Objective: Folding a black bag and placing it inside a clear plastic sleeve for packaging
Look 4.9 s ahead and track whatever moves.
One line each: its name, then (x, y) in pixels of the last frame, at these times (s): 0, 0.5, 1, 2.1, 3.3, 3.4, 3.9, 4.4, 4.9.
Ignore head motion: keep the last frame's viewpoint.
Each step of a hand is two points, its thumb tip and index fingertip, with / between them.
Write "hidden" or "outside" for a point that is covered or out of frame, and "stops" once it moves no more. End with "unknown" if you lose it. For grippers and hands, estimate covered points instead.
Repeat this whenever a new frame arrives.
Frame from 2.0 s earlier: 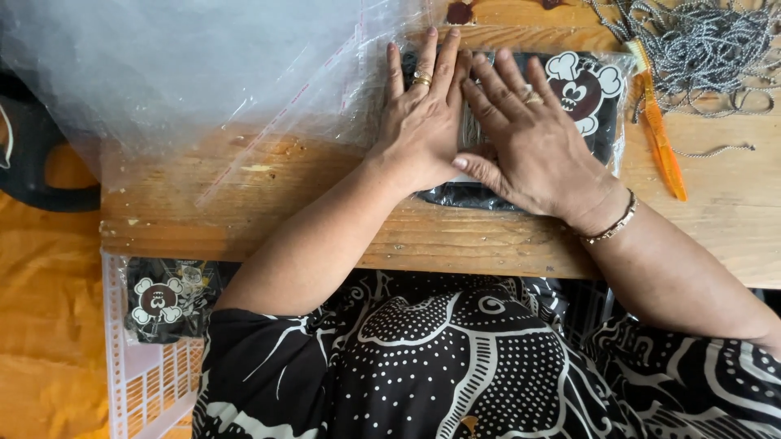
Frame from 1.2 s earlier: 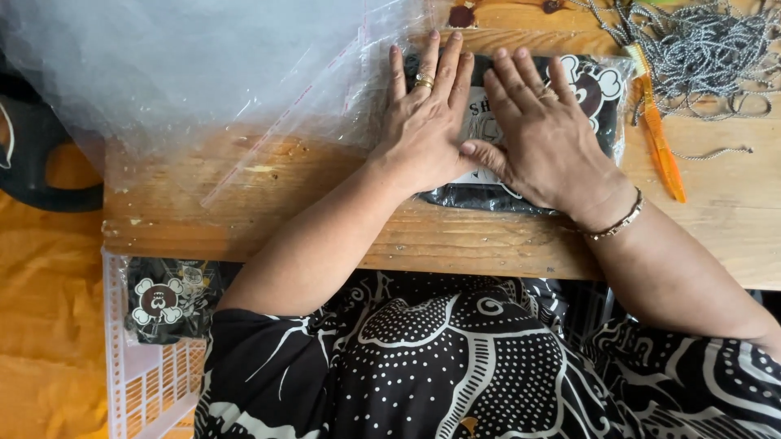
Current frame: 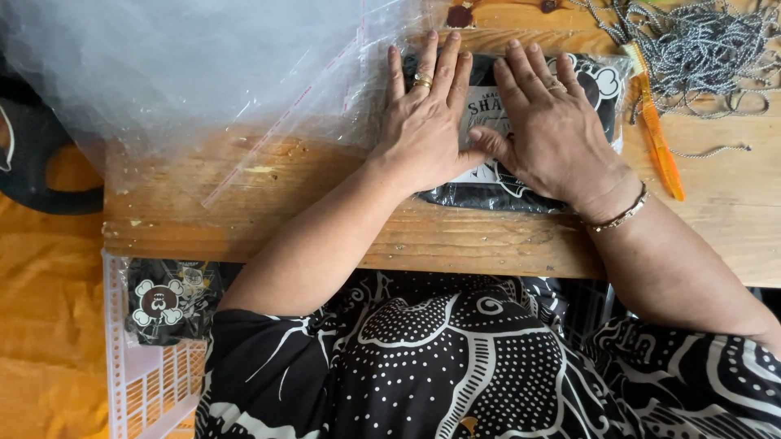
left hand: (504, 141)/(468, 53) (505, 148)/(467, 51) (528, 163)/(515, 77) (510, 133)/(471, 49) (515, 134)/(476, 52) stops
right hand: (472, 135)/(497, 60) (490, 105)/(536, 33) (496, 107)/(516, 42) (486, 112)/(518, 41) (480, 114)/(507, 38) stops

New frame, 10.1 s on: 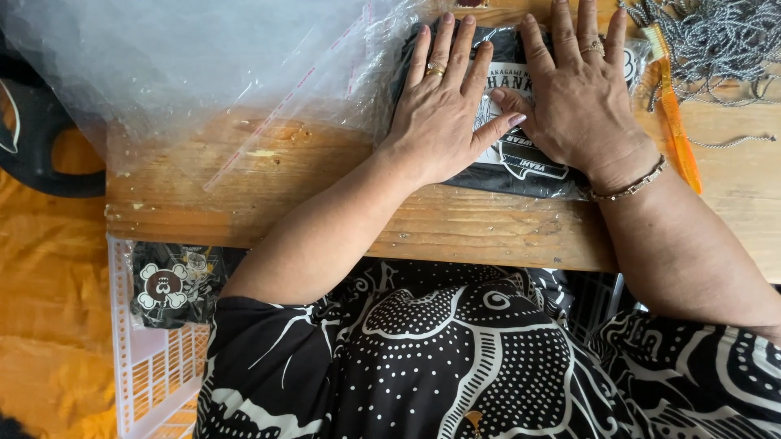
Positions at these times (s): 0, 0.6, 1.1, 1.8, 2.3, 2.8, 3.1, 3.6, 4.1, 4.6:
left hand: (522, 116)/(491, 40) (520, 118)/(490, 41) (519, 118)/(490, 41) (513, 125)/(490, 42) (513, 125)/(491, 42) (513, 127)/(491, 44) (514, 128)/(492, 43) (500, 114)/(489, 46) (492, 111)/(490, 43) (490, 112)/(491, 43)
right hand: (492, 92)/(527, 15) (490, 92)/(527, 16) (490, 92)/(527, 15) (489, 95)/(525, 16) (489, 96)/(527, 18) (488, 96)/(527, 20) (488, 97)/(527, 20) (493, 82)/(529, 3) (495, 96)/(516, 26) (485, 102)/(507, 31)

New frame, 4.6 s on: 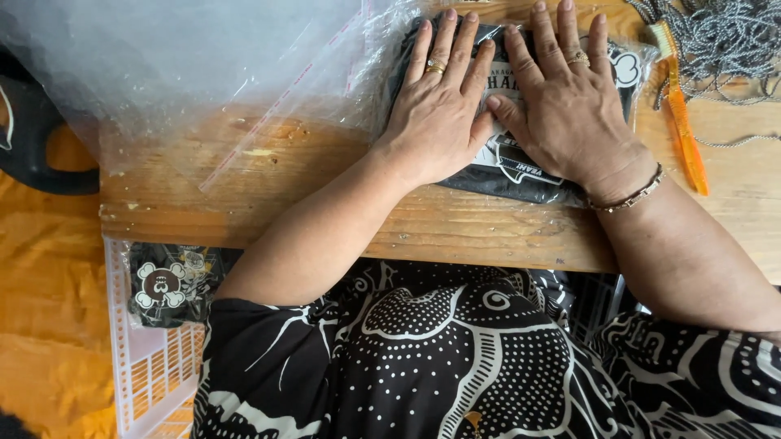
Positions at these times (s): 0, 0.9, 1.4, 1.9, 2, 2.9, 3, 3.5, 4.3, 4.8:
left hand: (491, 110)/(493, 39) (490, 105)/(505, 28) (496, 106)/(474, 21) (496, 107)/(497, 33) (495, 109)/(494, 35) (494, 109)/(493, 37) (495, 107)/(493, 35) (493, 108)/(492, 37) (507, 109)/(494, 41) (499, 110)/(495, 38)

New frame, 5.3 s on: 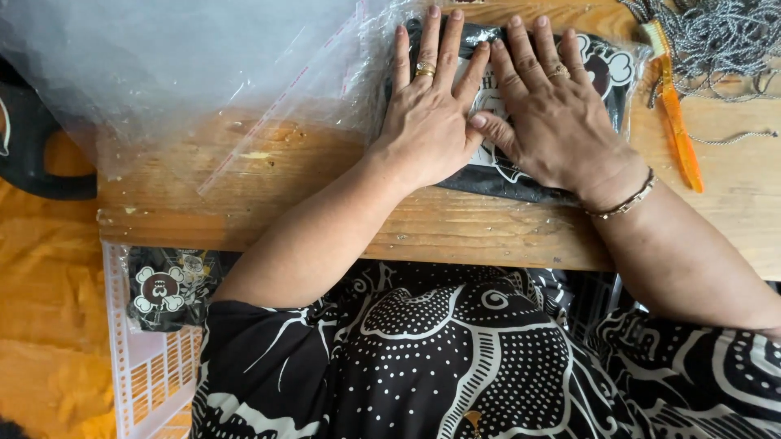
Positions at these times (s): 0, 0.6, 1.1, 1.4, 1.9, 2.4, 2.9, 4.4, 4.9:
left hand: (492, 109)/(489, 39) (494, 110)/(488, 40) (494, 107)/(489, 39) (495, 108)/(489, 40) (493, 104)/(488, 37) (532, 131)/(512, 53) (526, 126)/(494, 39) (456, 30)/outside (475, 73)/(466, 21)
right hand: (473, 120)/(489, 41) (490, 86)/outside (519, 59)/outside (493, 93)/(531, 12) (492, 87)/(523, 8) (505, 69)/outside (510, 70)/outside (510, 70)/outside (510, 71)/outside

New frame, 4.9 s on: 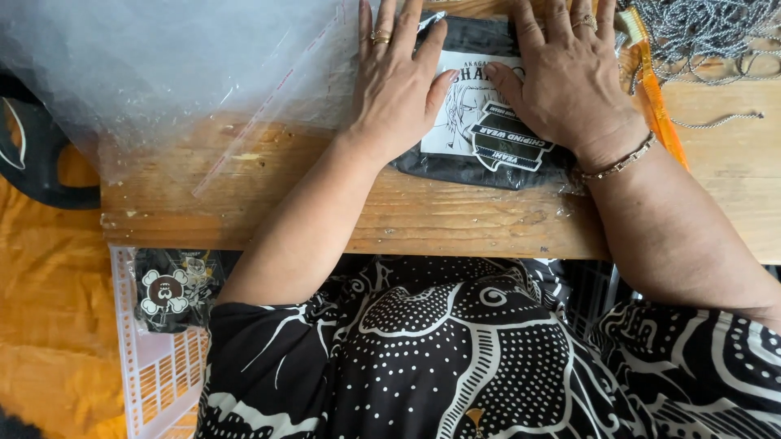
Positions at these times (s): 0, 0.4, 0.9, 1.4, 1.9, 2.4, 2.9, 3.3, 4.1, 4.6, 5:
black bag with printed label in clear plastic sleeve: (487, 102) (486, 102) (488, 103) (489, 103) (486, 103) (530, 121) (521, 186) (514, 181) (471, 111) (455, 114) (459, 111)
left hand: (456, 70)/(445, 19) (460, 71)/(439, 17) (458, 69)/(440, 15) (457, 71)/(443, 19) (447, 42)/outside (388, 10)/outside (460, 66)/outside (390, 31)/outside (389, 92)/(392, 64) (460, 88)/(486, 16) (471, 89)/(475, 22)
right hand: (487, 65)/outside (485, 62)/outside (486, 64)/outside (488, 64)/(518, 3) (494, 64)/(538, 21) (577, 58)/(572, 15) (532, 124)/(533, 102) (529, 108)/(538, 88) (542, 12)/outside (459, 93)/(485, 10) (499, 50)/outside

